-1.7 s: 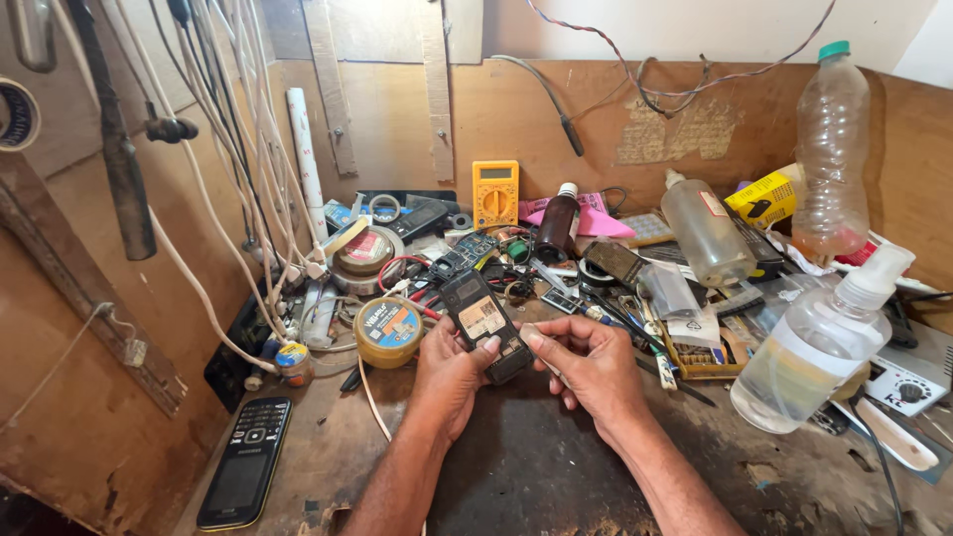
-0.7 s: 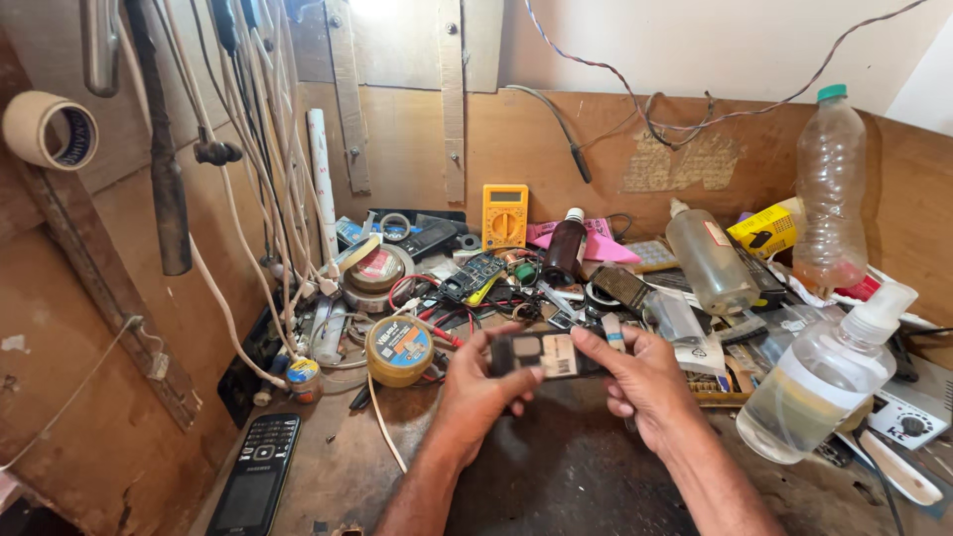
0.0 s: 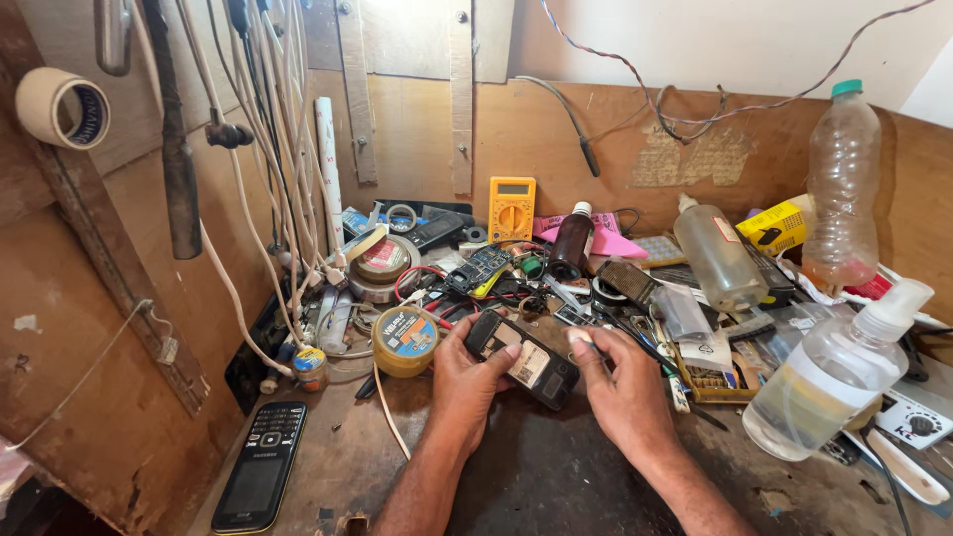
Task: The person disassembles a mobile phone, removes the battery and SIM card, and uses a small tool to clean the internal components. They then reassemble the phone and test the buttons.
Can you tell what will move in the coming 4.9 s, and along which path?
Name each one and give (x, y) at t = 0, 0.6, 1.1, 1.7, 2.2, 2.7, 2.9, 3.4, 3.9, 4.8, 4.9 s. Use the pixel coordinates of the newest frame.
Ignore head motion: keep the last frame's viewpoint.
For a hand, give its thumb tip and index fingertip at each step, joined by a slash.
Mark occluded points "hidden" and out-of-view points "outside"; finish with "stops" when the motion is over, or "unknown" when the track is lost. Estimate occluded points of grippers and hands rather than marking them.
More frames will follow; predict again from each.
flat metal pry tool with blue band: (587, 344) hidden hidden (578, 356) hidden hidden hidden (548, 336) (568, 346) hidden hidden
right hand: (573, 334)/(576, 326) (554, 348)/(555, 331) (550, 347)/(548, 334) (553, 338)/(555, 342) (541, 331)/(542, 318) (525, 327)/(527, 317) (528, 332)/(526, 321) (536, 324)/(534, 328) (551, 331)/(551, 332) (566, 352)/(569, 342) (562, 348)/(566, 339)

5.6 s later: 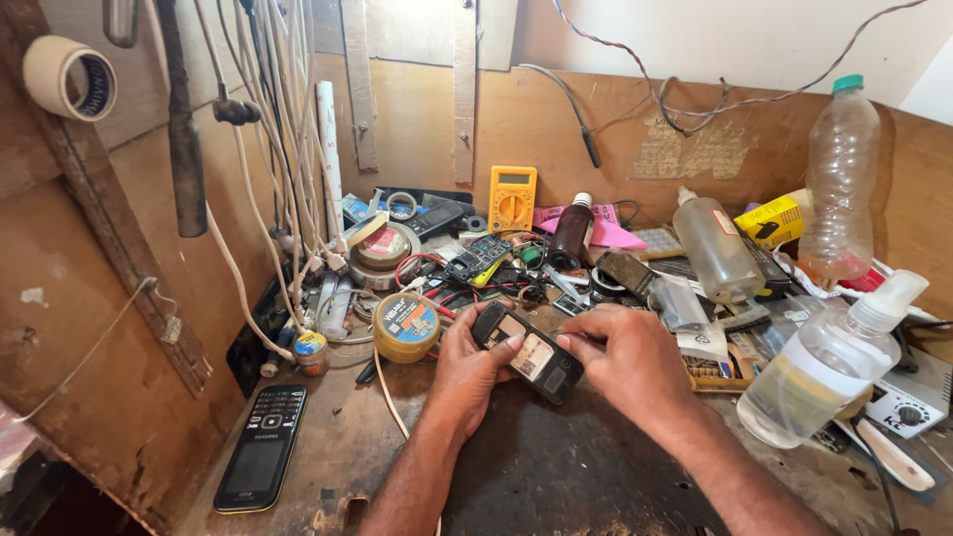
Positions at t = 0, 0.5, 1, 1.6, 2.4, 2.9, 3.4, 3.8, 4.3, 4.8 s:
black mobile phone body with circuit board: (527, 353) (521, 345) (519, 344) (513, 340) (539, 325) (524, 330) (521, 341) (520, 341) (523, 330) (523, 327)
black phone back housing: (527, 353) (521, 345) (519, 344) (514, 340) (539, 325) (531, 322) (541, 324) (554, 321) (576, 330) (606, 334)
flat metal pry tool with blue band: hidden (584, 346) (592, 353) (601, 361) (615, 316) (582, 355) (585, 342) (576, 333) (606, 353) (626, 353)
metal shield plate with white label: (533, 356) (527, 349) (525, 347) (521, 345) (548, 324) (531, 320) stops
left hand: (520, 336)/(509, 307) (515, 331)/(503, 303) (513, 328)/(499, 301) (507, 326)/(493, 298) (481, 294)/(526, 311) (504, 327)/(525, 308) stops
right hand: (560, 338)/(567, 327) (584, 338)/(585, 327) (575, 351)/(576, 339) (578, 341)/(574, 344) (581, 326)/(593, 340) (531, 366)/(556, 334) (539, 362)/(550, 330) (538, 363)/(549, 329) (555, 356)/(568, 327) (593, 371)/(621, 339)

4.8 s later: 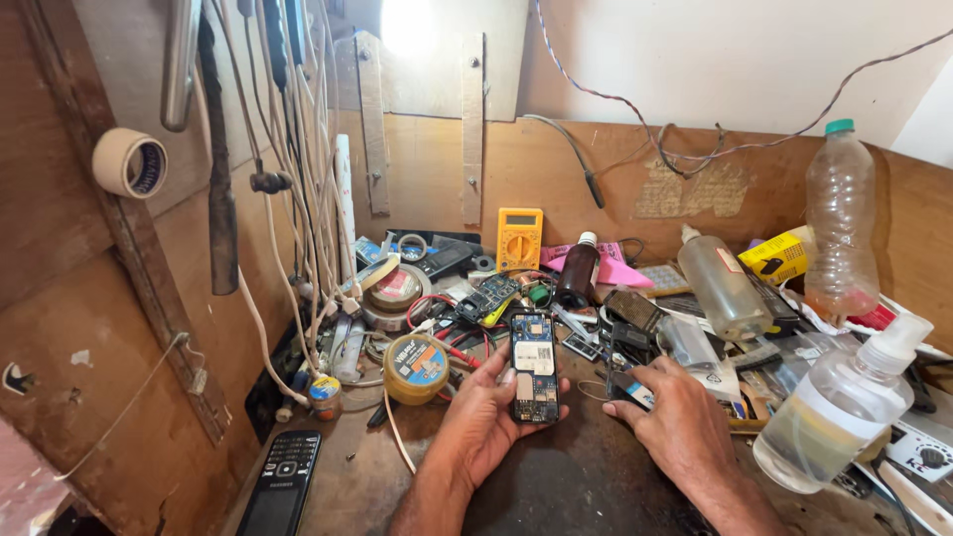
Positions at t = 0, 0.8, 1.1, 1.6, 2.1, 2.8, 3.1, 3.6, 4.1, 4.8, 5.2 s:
black phone back housing: (616, 372) hidden hidden hidden (619, 400) stops
flat metal pry tool with blue band: (637, 392) (572, 323) (570, 324) (583, 345) (596, 366) (599, 369) (599, 368) (594, 370) (589, 356) (585, 364) (586, 366)
left hand: (517, 369)/(527, 335) (541, 389)/(535, 341) stops
right hand: (605, 410)/(632, 377) (585, 337)/(580, 357) (575, 353)/(577, 340) (570, 353)/(568, 344) (579, 352)/(571, 344) (582, 350)/(569, 343) (581, 348)/(570, 342) (582, 349)/(571, 343) (573, 357)/(573, 347) (556, 376)/(576, 357) (552, 380)/(580, 363)

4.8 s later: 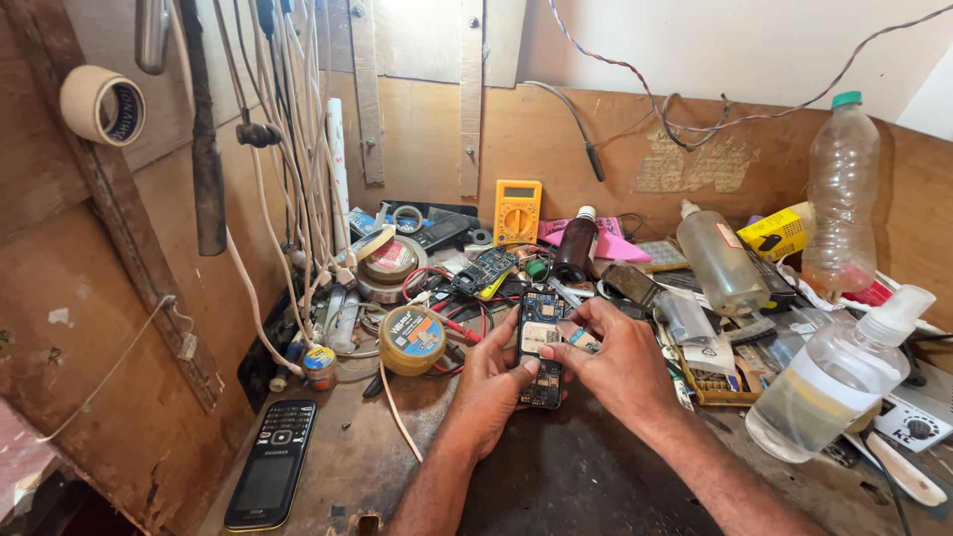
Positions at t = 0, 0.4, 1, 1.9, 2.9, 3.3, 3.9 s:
flat metal pry tool with blue band: (581, 338) (582, 340) (578, 335) (640, 312) (605, 293) (602, 291) (613, 285)
metal shield plate with white label: (539, 339) (542, 340) (544, 341) (603, 325) (561, 311) (552, 308) (559, 302)
left hand: (540, 364)/(525, 302) (540, 364)/(523, 306) (545, 363)/(529, 305) (537, 360)/(538, 322) (527, 343)/(542, 329) stops
right hand: (551, 350)/(572, 331) (548, 353)/(576, 336) (549, 359)/(572, 327) (597, 329)/(624, 328) (568, 303)/(580, 306) (564, 301)/(572, 302) (574, 293)/(582, 296)

